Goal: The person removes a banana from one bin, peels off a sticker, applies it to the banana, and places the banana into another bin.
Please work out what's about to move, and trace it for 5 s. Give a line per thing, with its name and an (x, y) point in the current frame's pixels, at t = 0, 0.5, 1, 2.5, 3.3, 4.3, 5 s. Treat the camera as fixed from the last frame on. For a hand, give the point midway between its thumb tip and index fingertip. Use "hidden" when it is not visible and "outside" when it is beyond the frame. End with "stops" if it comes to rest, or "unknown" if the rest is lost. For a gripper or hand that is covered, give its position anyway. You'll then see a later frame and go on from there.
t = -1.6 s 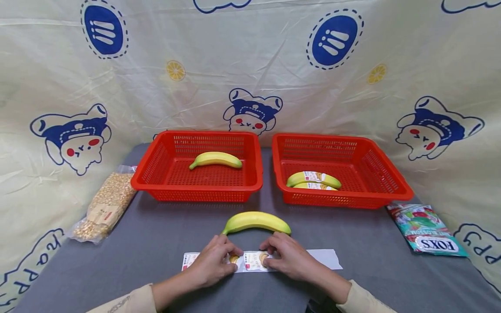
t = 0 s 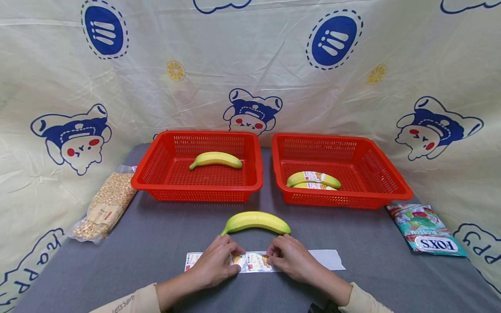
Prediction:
white banana-print sticker: (259, 262) (260, 262) (271, 252) (259, 217) stops
left hand: (251, 259) (251, 259) (260, 251) (260, 215) stops
right hand: (276, 257) (279, 258) (283, 249) (275, 217) (274, 218) (276, 218) (270, 215)

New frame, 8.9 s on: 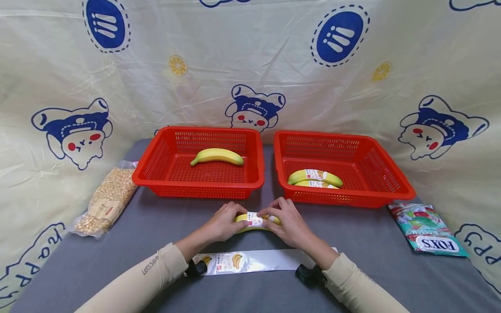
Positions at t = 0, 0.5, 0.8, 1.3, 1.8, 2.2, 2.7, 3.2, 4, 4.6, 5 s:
yellow banana: (255, 220) (258, 220) (258, 220) (257, 220) (256, 221) (256, 221) (257, 221) (258, 221) (259, 222) (262, 222) (287, 200)
white banana-print sticker: (259, 219) (262, 219) (262, 219) (261, 219) (261, 220) (261, 220) (261, 221) (261, 221) (261, 221) (264, 221) (286, 197)
left hand: (256, 217) (262, 216) (265, 218) (261, 218) (260, 219) (248, 222) (252, 222) (252, 221) (252, 221) (254, 220) (273, 199)
right hand: (269, 219) (275, 220) (275, 220) (270, 218) (276, 222) (276, 222) (277, 222) (322, 203) (353, 192) stops

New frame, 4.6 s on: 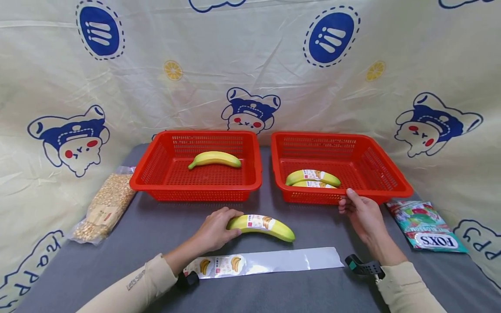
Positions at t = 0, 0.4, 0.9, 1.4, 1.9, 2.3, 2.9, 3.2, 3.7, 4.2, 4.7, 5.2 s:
yellow banana: (260, 223) (283, 200) (320, 166) (332, 167) (326, 178) (322, 180) stops
white banana-print sticker: (261, 222) (282, 198) (318, 163) (332, 164) (328, 176) (327, 180) stops
left hand: (252, 222) (269, 200) (303, 167) (318, 168) (316, 178) (314, 179) (316, 173) (309, 167) (267, 150) (232, 121) (214, 116) (216, 140)
right hand: (350, 192) (350, 192) (350, 192) (350, 192) (350, 193) (350, 193) (350, 193) (350, 192) (329, 198) (274, 190) (262, 178) (261, 179)

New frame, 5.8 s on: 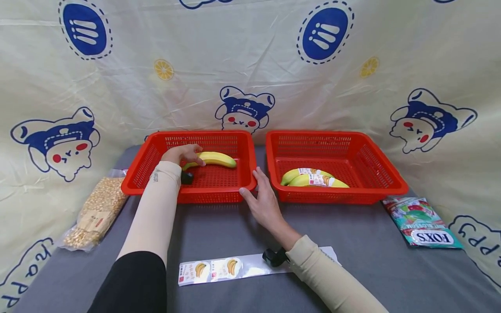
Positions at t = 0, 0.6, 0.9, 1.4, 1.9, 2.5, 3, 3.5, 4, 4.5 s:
yellow banana: (211, 158) (213, 159) (214, 160) (212, 153) (213, 149) (213, 127) (212, 132) (201, 195) (206, 225) (241, 221)
left hand: (214, 157) (215, 163) (214, 165) (214, 155) (215, 145) (212, 127) (205, 135) (193, 195) (201, 224) (235, 220)

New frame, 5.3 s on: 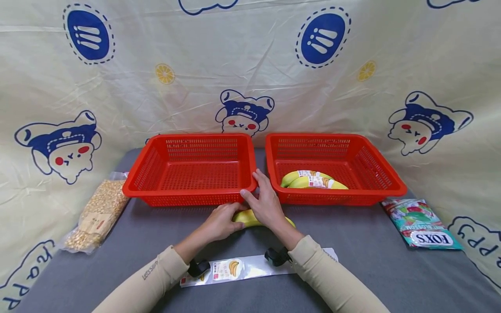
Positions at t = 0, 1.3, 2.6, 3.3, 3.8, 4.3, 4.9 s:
left hand: (256, 216) (231, 247) (222, 269) stops
right hand: (256, 181) (259, 235) (239, 265) (241, 268) (240, 267) (243, 267) (244, 270)

